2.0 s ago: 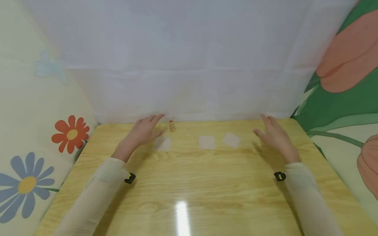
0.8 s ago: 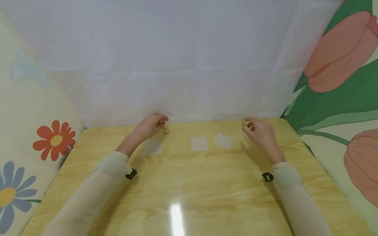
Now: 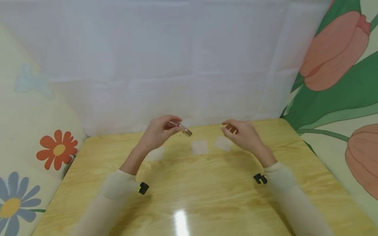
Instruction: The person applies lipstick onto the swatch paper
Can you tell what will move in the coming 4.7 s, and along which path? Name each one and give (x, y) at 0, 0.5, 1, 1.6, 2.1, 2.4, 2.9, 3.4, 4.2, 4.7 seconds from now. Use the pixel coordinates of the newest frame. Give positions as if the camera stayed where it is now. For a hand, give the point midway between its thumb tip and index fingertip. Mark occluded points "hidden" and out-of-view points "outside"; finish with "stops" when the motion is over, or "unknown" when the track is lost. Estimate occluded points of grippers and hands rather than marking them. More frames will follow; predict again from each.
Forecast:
gold lipstick tube with red tip: (186, 131) (195, 132) (198, 132) (199, 131) (199, 132) (199, 132) (199, 133) (202, 128) (204, 126) (205, 125)
clear lipstick cap: (177, 125) (188, 128) (188, 128) (188, 130) (188, 129) (188, 129) (186, 131) (177, 123) (153, 120) (149, 126)
left hand: (170, 125) (178, 126) (177, 127) (177, 129) (177, 130) (177, 129) (176, 129) (168, 124) (150, 118) (144, 127)
right hand: (209, 126) (185, 131) (182, 133) (183, 132) (183, 133) (183, 133) (184, 133) (189, 130) (191, 128) (192, 128)

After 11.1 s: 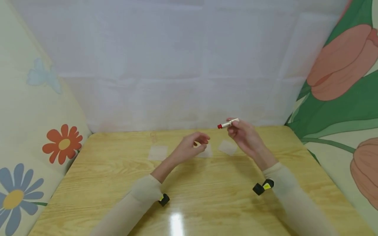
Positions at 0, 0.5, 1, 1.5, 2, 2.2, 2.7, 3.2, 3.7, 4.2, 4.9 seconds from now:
gold lipstick tube with red tip: (228, 123) (235, 125) (232, 129) (230, 134) (227, 135) (226, 136) (227, 139) (229, 145) (231, 141) (231, 135) (226, 134)
left hand: (196, 141) (204, 141) (211, 142) (211, 143) (211, 144) (211, 144) (211, 144) (211, 144) (211, 144) (208, 142) (196, 144)
right hand: (217, 122) (223, 121) (219, 127) (215, 133) (212, 134) (213, 134) (213, 137) (215, 142) (216, 138) (215, 133) (211, 132)

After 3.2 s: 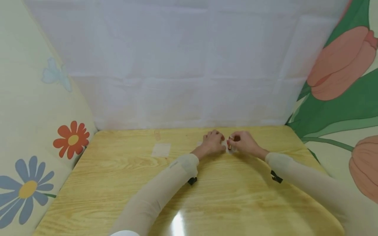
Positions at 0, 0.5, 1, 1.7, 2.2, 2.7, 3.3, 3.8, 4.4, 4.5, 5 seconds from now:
gold lipstick tube with red tip: (230, 143) (231, 139) (231, 134) (227, 132) (223, 130) (214, 136) (209, 138) (207, 138) (207, 138) (206, 138) (207, 142)
left hand: (212, 142) (212, 143) (209, 140) (198, 142) (193, 146) stops
right hand: (216, 140) (217, 137) (216, 132) (212, 130) (208, 129) (200, 134) (195, 137) (193, 137) (192, 137) (192, 137) (193, 140)

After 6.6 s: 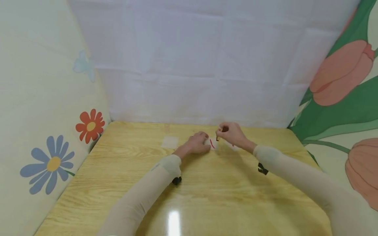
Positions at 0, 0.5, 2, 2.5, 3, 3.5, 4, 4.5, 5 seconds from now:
gold lipstick tube with red tip: (219, 134) (219, 129) (198, 128) (188, 128) (179, 131) (172, 134) (169, 134) (171, 135) (173, 138)
left hand: (197, 140) (192, 138) (161, 138) (156, 140) stops
right hand: (205, 132) (204, 127) (184, 126) (173, 127) (166, 131) (158, 134) (156, 133) (157, 134) (159, 136)

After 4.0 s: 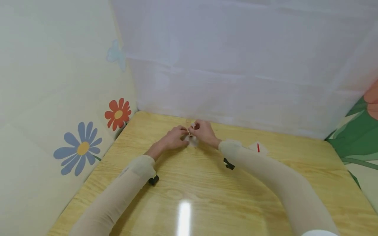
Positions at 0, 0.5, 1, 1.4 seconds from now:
gold lipstick tube with red tip: (192, 131) (193, 132) (195, 136) (197, 137)

